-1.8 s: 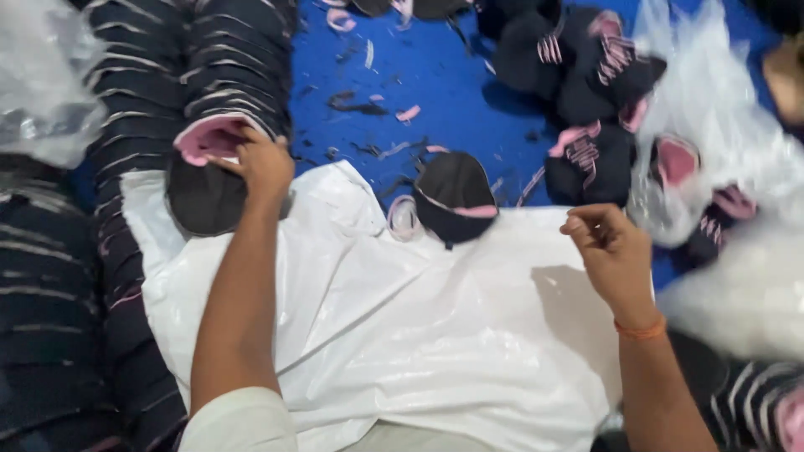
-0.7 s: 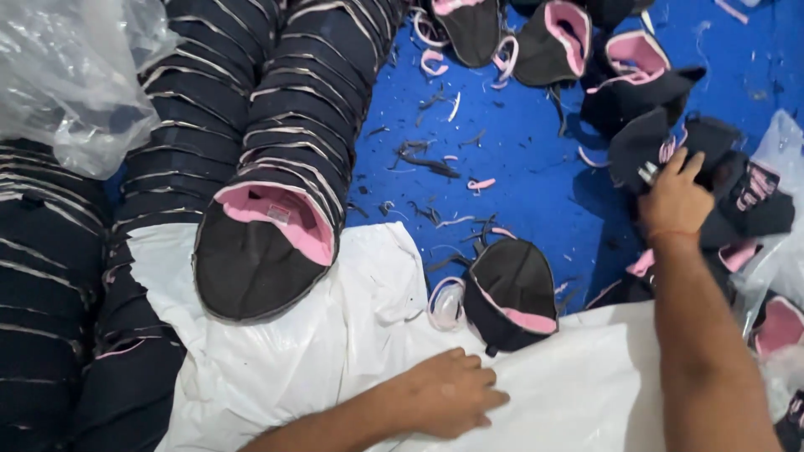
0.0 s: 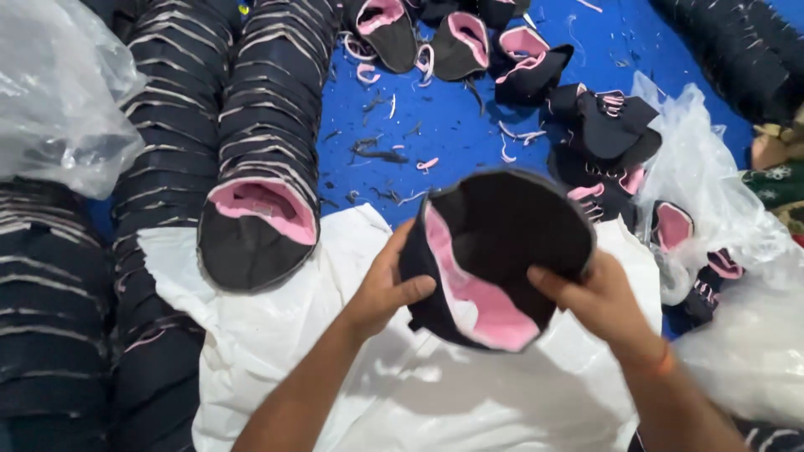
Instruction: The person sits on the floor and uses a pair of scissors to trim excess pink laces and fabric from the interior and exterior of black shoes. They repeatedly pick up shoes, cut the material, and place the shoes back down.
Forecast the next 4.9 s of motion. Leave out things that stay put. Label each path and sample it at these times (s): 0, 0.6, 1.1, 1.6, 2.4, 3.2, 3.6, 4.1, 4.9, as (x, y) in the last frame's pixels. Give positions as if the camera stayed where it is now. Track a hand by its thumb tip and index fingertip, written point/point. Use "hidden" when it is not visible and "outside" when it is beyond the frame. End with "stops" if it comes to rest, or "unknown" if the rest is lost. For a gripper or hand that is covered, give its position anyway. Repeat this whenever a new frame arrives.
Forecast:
small red-handled scissors: (582, 172) (642, 384) (667, 399) (672, 407) (636, 374) (599, 373) (607, 369) (629, 420) (564, 393)
black shoe upper with pink lining: (496, 260) (537, 360) (549, 372) (549, 376) (547, 358) (199, 219) (185, 223) (205, 242) (231, 223)
black shoe upper with heel loop: (455, 240) (455, 240) (455, 240) (455, 240) (455, 240) (455, 240) (455, 240) (455, 240) (504, 303)
white plastic sheet: (408, 352) (408, 352) (408, 352) (408, 352) (408, 352) (408, 352) (395, 343) (392, 363) (377, 337)
left hand: (434, 279)/(423, 204) (460, 396)/(466, 322) (457, 422)/(483, 371) (465, 428)/(483, 370) (496, 444)/(479, 371) (232, 178)/(223, 183) (254, 200)/(219, 195) (311, 236)/(293, 216) (517, 320)/(510, 314)
right hand: (535, 262)/(535, 253) (587, 356)/(592, 323) (615, 380)/(627, 333) (619, 387)/(625, 355) (594, 376)/(613, 363) (567, 359)/(560, 354) (571, 358)/(609, 350) (607, 409)/(627, 413) (512, 391)/(562, 334)

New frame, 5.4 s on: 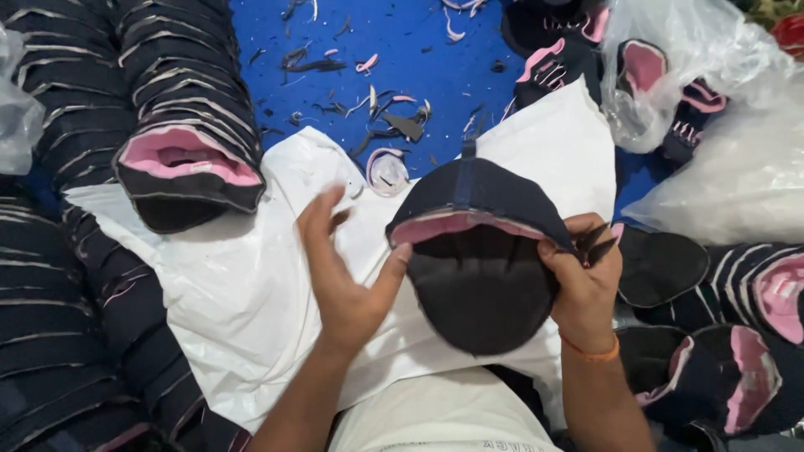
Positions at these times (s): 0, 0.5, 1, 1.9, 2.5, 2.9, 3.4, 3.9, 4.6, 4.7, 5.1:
small red-handled scissors: (594, 246) (569, 247) (575, 257) (493, 269) (482, 266) (484, 251) (500, 271) hidden hidden hidden outside
black shoe upper with heel loop: (480, 251) (472, 256) (479, 260) outside outside outside outside hidden hidden hidden hidden
left hand: (394, 235)/(340, 203) (422, 289)/(428, 210) (429, 296)/(434, 215) outside outside outside outside (180, 331)/(164, 323) (348, 136)/(352, 125) stops
right hand: (547, 245)/(557, 236) (516, 255)/(531, 213) (512, 260)/(533, 221) (453, 284)/(449, 259) (447, 278)/(445, 264) (449, 264)/(448, 251) (467, 267)/(449, 252) (522, 37)/(504, 27) outside outside outside

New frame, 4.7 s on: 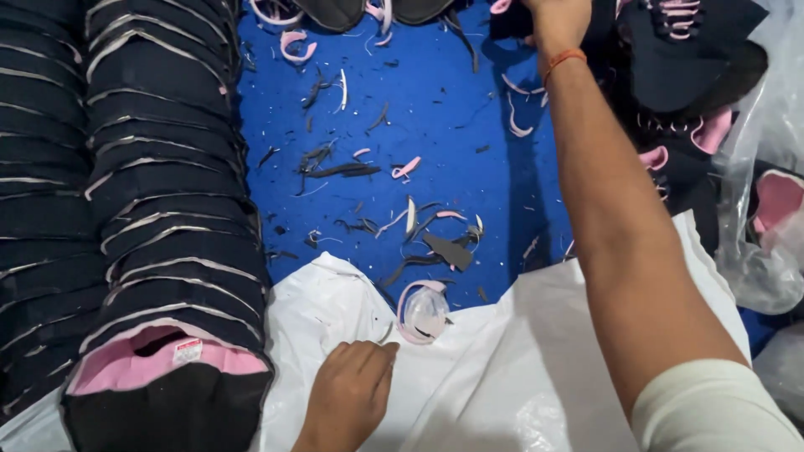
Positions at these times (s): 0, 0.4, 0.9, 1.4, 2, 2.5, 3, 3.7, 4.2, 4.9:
small red-handled scissors: hidden (544, 49) (522, 66) (485, 99) outside outside outside outside outside outside
black shoe upper with pink laces: (513, 21) (513, 21) outside (458, 94) outside outside outside outside outside outside
left hand: (389, 364)/(393, 350) (383, 354)/(385, 343) (384, 358)/(391, 349) (391, 362)/(366, 312) outside outside outside outside outside outside
right hand: outside (521, 43)/(520, 30) (515, 10)/(525, 23) (451, 92)/(465, 101) outside outside outside outside outside outside

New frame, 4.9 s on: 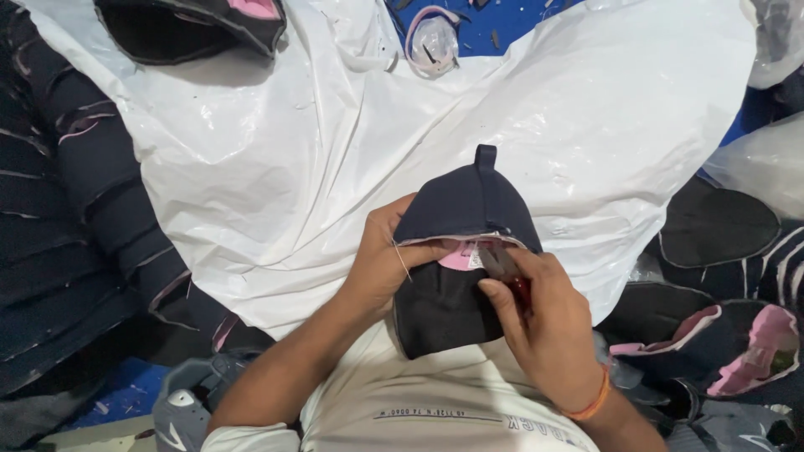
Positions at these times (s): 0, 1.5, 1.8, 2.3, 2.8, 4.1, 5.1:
small red-handled scissors: (505, 267) (485, 261) (483, 260) (487, 262) (504, 248) (488, 260) (496, 246)
right hand: (486, 285)/(508, 252) (477, 281)/(503, 256) (480, 280)/(497, 256) (483, 276)/(504, 255) (506, 261)/(519, 245) (481, 279)/(505, 250) (491, 259)/(504, 247)

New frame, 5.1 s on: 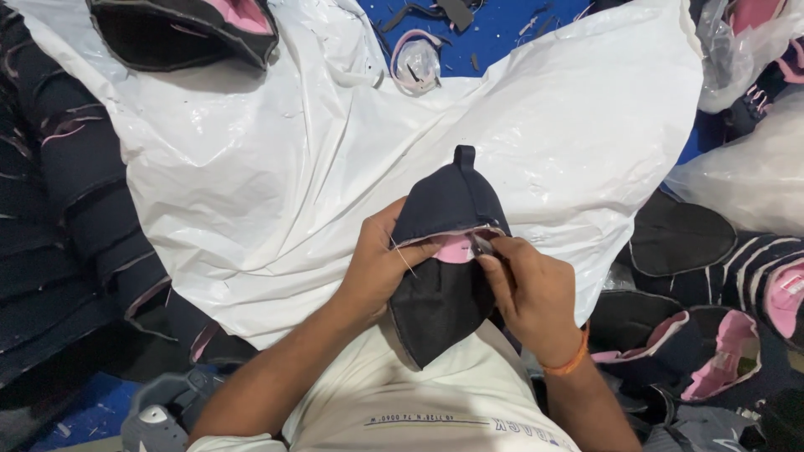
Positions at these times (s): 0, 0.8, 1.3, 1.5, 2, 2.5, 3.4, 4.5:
small red-handled scissors: (485, 246) (532, 287) (563, 314) (570, 303) (518, 278) (549, 237) (549, 268) (556, 264)
black shoe upper with pink laces: (447, 260) (551, 237) (490, 242) (426, 211) (450, 245) (457, 264) (460, 254) (451, 244)
left hand: (442, 242)/(448, 206) (341, 198)/(338, 175) (431, 250)/(472, 225) (423, 243)/(425, 205) (405, 242)/(410, 253) (347, 231)/(364, 237) (419, 260)/(422, 252) (431, 298)/(429, 286)
right hand: (480, 258)/(493, 247) (590, 221)/(632, 209) (543, 296)/(583, 289) (524, 289)/(558, 283) (465, 281)/(492, 251) (502, 251)/(509, 226) (504, 282)/(495, 235) (527, 257)/(547, 229)

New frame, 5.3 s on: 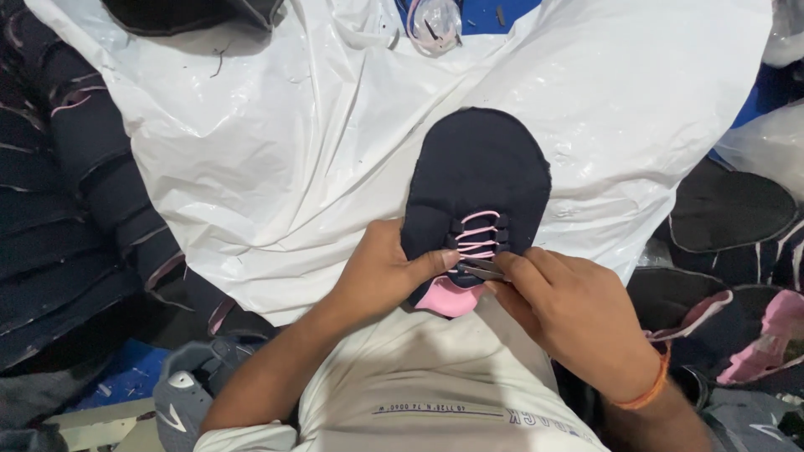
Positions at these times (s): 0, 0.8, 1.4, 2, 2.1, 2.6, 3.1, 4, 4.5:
small red-handled scissors: (484, 270) (494, 285) (493, 285) (500, 285) (502, 296) (481, 299) (487, 297) (524, 273) (550, 244)
black shoe upper with pink laces: (476, 207) (488, 222) (486, 222) (476, 224) (476, 225) (476, 227) (473, 226) (448, 182) (451, 178)
left hand: (453, 258)/(446, 254) (461, 271)/(451, 267) (462, 274)/(455, 267) (454, 274)/(452, 268) (452, 273)/(450, 270) (452, 276)/(451, 266) (450, 273)/(449, 265) (438, 236)/(444, 225) (448, 238)/(433, 202)
right hand: (494, 295)/(502, 263) (500, 313)/(515, 281) (493, 309)/(511, 270) (500, 307)/(523, 276) (500, 320)/(520, 283) (488, 321)/(508, 303) (495, 321)/(512, 291) (492, 284)/(513, 258) (505, 251)/(529, 243)

